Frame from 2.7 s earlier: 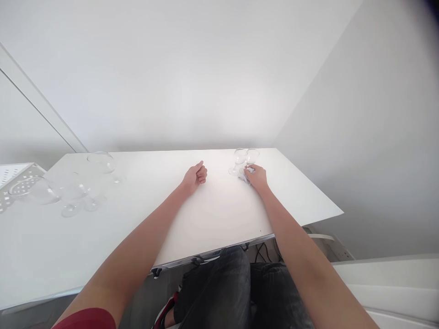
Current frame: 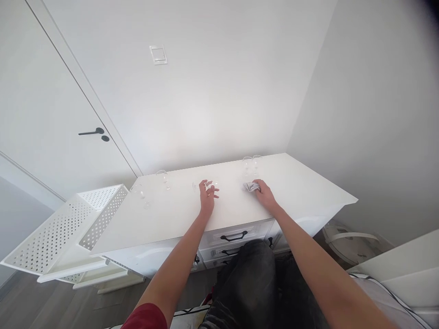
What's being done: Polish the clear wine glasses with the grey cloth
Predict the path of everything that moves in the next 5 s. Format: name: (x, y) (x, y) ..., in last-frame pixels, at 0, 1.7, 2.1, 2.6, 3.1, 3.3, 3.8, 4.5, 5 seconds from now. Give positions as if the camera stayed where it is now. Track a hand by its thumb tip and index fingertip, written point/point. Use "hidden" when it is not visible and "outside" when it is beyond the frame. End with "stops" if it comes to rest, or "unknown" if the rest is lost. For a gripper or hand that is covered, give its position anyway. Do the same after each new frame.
grey cloth: (251, 187) (214, 186) (219, 185) (216, 185) stops
right hand: (254, 190)/(252, 184) (217, 188)/(216, 179) (219, 185)/(219, 177) (220, 192)/(217, 179) stops

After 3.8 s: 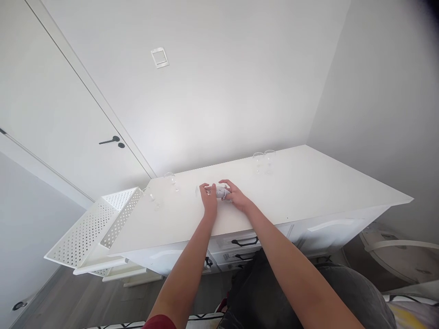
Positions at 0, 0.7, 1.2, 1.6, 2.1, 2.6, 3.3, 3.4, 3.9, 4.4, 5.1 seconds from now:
grey cloth: (222, 192) (224, 187) (224, 190) (226, 186) (227, 188) (231, 183) (236, 182) (241, 181) (244, 174) (236, 188) (235, 181)
clear wine glass: (213, 192) (217, 186) (216, 189) (218, 186) (218, 187) (222, 185) (227, 186) (231, 187) (225, 181) (229, 183) (230, 182)
left hand: (214, 184)/(211, 186) (219, 187)/(217, 182) (217, 186)/(215, 184) (219, 186)/(216, 184) (221, 187)/(220, 185) (218, 185)/(213, 182) (222, 188)/(219, 192) (227, 190)/(225, 192) (219, 189)/(221, 191) (225, 188)/(227, 194) (227, 188)/(228, 195)
right hand: (227, 199)/(220, 183) (228, 196)/(225, 180) (228, 197)/(222, 182) (230, 193)/(227, 179) (230, 191)/(229, 181) (235, 190)/(232, 178) (238, 187)/(240, 179) (242, 185)/(246, 178) (251, 181)/(255, 182) (241, 181)/(238, 181) (232, 181)/(231, 184)

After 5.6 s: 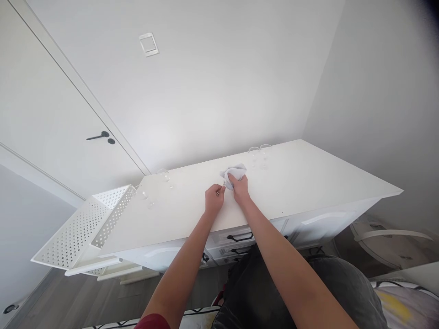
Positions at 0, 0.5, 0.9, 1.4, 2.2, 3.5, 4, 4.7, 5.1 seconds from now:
grey cloth: (234, 175) (229, 176) (222, 181) (226, 178) (223, 181) (218, 184) (220, 188) (219, 187) (217, 190)
clear wine glass: (226, 179) (227, 181) (221, 180) (225, 178) (225, 177) (214, 175) (214, 173) stops
left hand: (227, 188)/(224, 194) (226, 188)/(224, 195) (221, 187)/(220, 193) (224, 188)/(220, 195) (223, 189)/(223, 189) (215, 172)/(218, 170) (208, 172)/(218, 169) (209, 171)/(222, 170) (209, 172)/(218, 169)
right hand: (231, 174)/(233, 173) (227, 175)/(229, 174) (222, 178)/(223, 176) (222, 179)/(224, 175) (220, 178)/(221, 179) (215, 180)/(217, 184) (218, 179)/(218, 183) stops

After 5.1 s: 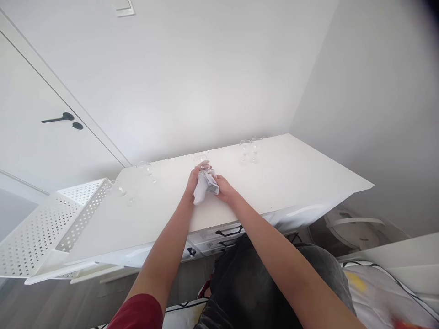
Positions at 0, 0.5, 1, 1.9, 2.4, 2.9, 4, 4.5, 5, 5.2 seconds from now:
grey cloth: (205, 186) (204, 186) (211, 189) (215, 183) (215, 184) (214, 183) (212, 184) (210, 180) (204, 188) (203, 190)
clear wine glass: (203, 165) (200, 165) (201, 167) (200, 171) (199, 171) (198, 170) (196, 171) (192, 170) (197, 169) (200, 167)
left hand: (197, 167)/(207, 163) (198, 165)/(206, 163) (194, 168)/(206, 163) (210, 176)/(204, 166) (207, 176)/(201, 166) (205, 174)/(200, 165) (199, 169)/(198, 165) (190, 163)/(191, 163) (203, 166)/(194, 158) (207, 167)/(198, 159)
right hand: (208, 174)/(207, 179) (207, 173)/(207, 178) (209, 177)/(210, 181) (215, 170)/(215, 175) (216, 173)/(216, 176) (215, 174)/(216, 177) (212, 172)/(215, 176) (211, 182)/(209, 178) (206, 191)/(203, 188) (205, 192)/(204, 188)

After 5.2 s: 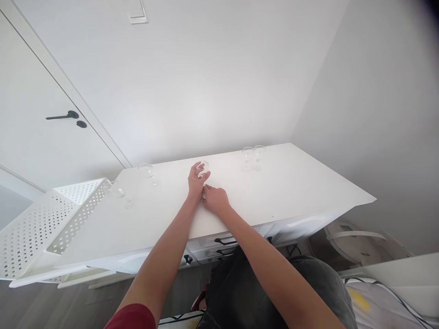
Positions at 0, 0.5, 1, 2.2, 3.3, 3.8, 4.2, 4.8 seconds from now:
grey cloth: (204, 196) (205, 191) hidden hidden (261, 186) (253, 187) (231, 178) (222, 173)
clear wine glass: (203, 172) (203, 171) (253, 166) (262, 166) stops
clear wine glass: (147, 173) (147, 173) (147, 173) (147, 173) (148, 174) (186, 171) (199, 171) (201, 169)
left hand: (209, 172)/(201, 163) (205, 170)/(195, 162) (195, 168)/(195, 170) (180, 173)/(176, 174) (147, 181)/(148, 176) (177, 167)/(180, 168) (197, 167)/(197, 167) (200, 167)/(198, 165)
right hand: (206, 197)/(205, 193) (208, 197)/(208, 190) (250, 191)/(252, 185) (262, 189)/(261, 184) (262, 189)/(262, 183) (255, 185)/(253, 185) (243, 168)/(236, 170) (230, 165)/(224, 168)

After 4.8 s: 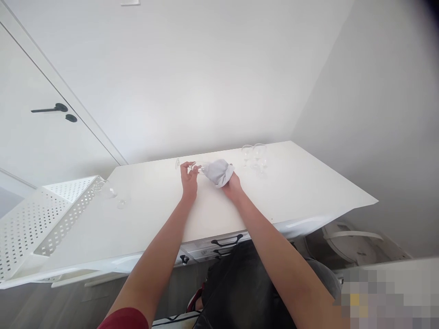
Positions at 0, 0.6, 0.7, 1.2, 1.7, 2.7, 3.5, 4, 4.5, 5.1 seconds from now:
grey cloth: (219, 173) (209, 177) (212, 178) (211, 177) (208, 176) (212, 172) (208, 181) (208, 182) (207, 181) (204, 186)
clear wine glass: (196, 169) (203, 167) (204, 168) (202, 169) (201, 169) (204, 166) (201, 173) (199, 176) (199, 175) (195, 179)
left hand: (196, 166)/(194, 164) (202, 169)/(203, 165) (204, 170)/(203, 165) (205, 172)/(200, 167) (205, 171)/(209, 165) (209, 172)/(206, 162) (206, 171)/(206, 169) (201, 170)/(203, 173) (199, 168)/(202, 170) (195, 167)/(198, 171)
right hand: (227, 164)/(222, 167) (212, 181)/(216, 160) (216, 176)/(217, 159) (213, 182)/(212, 161) (211, 185)/(213, 161) (212, 182)/(215, 159) (211, 189)/(208, 165) (212, 190)/(206, 167) (211, 191)/(206, 165) (211, 194)/(203, 167)

